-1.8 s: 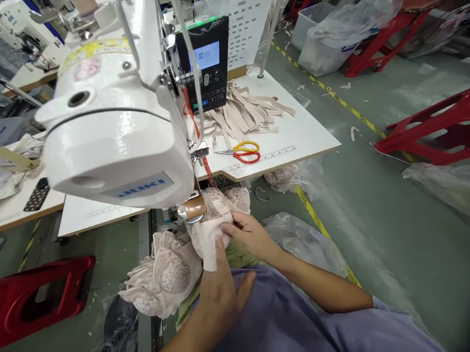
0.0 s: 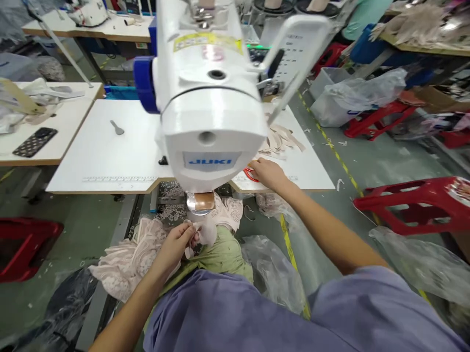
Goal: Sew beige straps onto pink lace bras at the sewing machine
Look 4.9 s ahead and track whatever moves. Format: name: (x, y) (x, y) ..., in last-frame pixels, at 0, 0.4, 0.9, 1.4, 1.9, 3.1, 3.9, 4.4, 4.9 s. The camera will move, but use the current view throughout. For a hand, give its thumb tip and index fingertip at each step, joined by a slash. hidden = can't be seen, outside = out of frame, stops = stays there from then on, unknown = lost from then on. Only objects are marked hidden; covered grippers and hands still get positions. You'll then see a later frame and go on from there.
pink lace bra: (214, 221) (208, 224) (208, 225) (205, 224) (201, 225) (212, 235) (196, 209) stops
red and yellow scissors: (251, 172) (238, 251) (229, 250) (217, 252) (228, 243) (267, 156) stops
left hand: (200, 226)/(198, 237) (195, 224)/(196, 234) (194, 233)/(194, 243) (193, 228)/(193, 239) (189, 227)/(192, 238) (201, 298)/(206, 233) (202, 228)/(202, 200) (203, 226)/(202, 197) (200, 227)/(198, 199)
right hand: (254, 170)/(251, 163) (245, 255)/(239, 239) (232, 251)/(226, 242) (222, 261)/(217, 242) (232, 248)/(227, 239) (221, 219)/(213, 223) (208, 175)/(207, 179) unknown

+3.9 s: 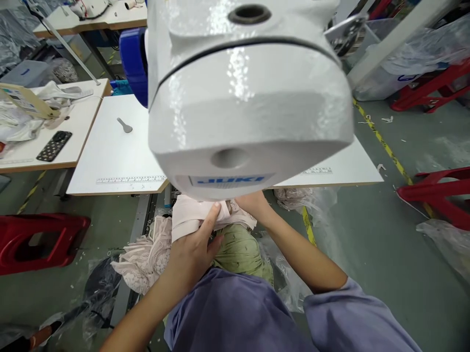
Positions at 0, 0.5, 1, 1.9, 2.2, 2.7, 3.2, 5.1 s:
pink lace bra: (209, 215) (209, 215) (210, 215) (220, 213) (225, 212) (246, 231) (264, 237) (216, 219)
left hand: (216, 235)/(215, 204) (218, 233)/(215, 201) (214, 234)/(210, 203) (218, 233)/(213, 202) (218, 236)/(201, 200) (259, 290)/(251, 248) (254, 270)/(261, 251) (161, 262)/(163, 256)

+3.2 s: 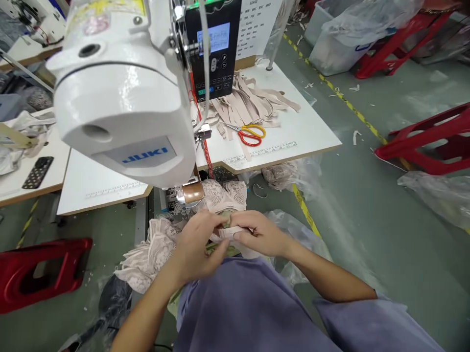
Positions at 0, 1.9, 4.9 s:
pink lace bra: (226, 210) (206, 212) (219, 198)
pink lace bra: hidden (156, 262) (235, 241)
left hand: (224, 240)/(228, 222) (157, 259)/(159, 254) (217, 240)/(212, 253)
right hand: (233, 233)/(244, 241) (215, 206)/(221, 200) (215, 114)/(217, 112)

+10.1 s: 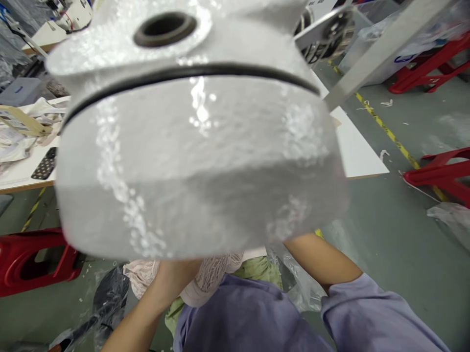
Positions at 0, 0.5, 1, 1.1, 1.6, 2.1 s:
pink lace bra: (213, 272) (214, 275) (229, 242) (229, 242) (231, 243) (227, 250)
left hand: (209, 227)/(216, 218) (211, 226)/(218, 219) (204, 229)/(212, 221) (202, 229)/(210, 221) (198, 229)/(205, 222) (202, 237)/(200, 229)

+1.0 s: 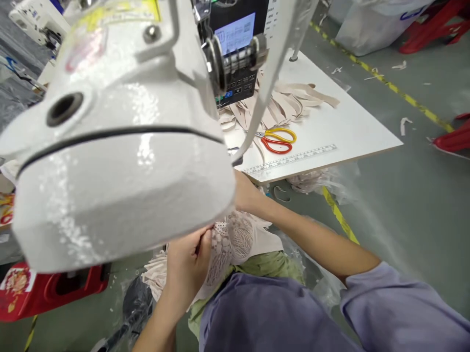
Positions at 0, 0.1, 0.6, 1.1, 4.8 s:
left hand: (205, 232)/(214, 223) (204, 232)/(211, 224) (200, 233)/(206, 225) (205, 241)/(202, 232) (235, 241)/(224, 219)
right hand: (209, 189)/(206, 187) (209, 190)/(207, 188) (211, 189)/(210, 189) (223, 198)/(223, 200) unknown

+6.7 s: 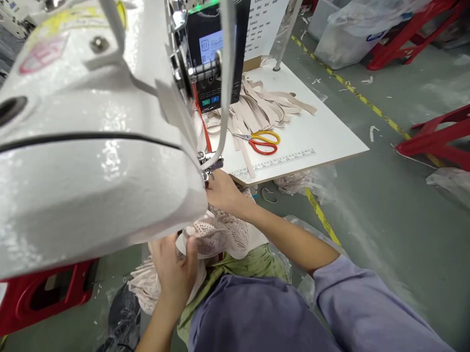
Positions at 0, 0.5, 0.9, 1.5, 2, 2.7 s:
pink lace bra: (219, 237) (218, 242) (215, 245) (212, 256) (226, 291) (213, 287)
beige strap: hidden hidden hidden (200, 221) (219, 246) (201, 274)
left hand: (192, 237)/(181, 222) (182, 226)/(183, 232) (183, 228)/(181, 233) (194, 239)/(187, 246) (224, 272)/(228, 276) (192, 267)/(202, 275)

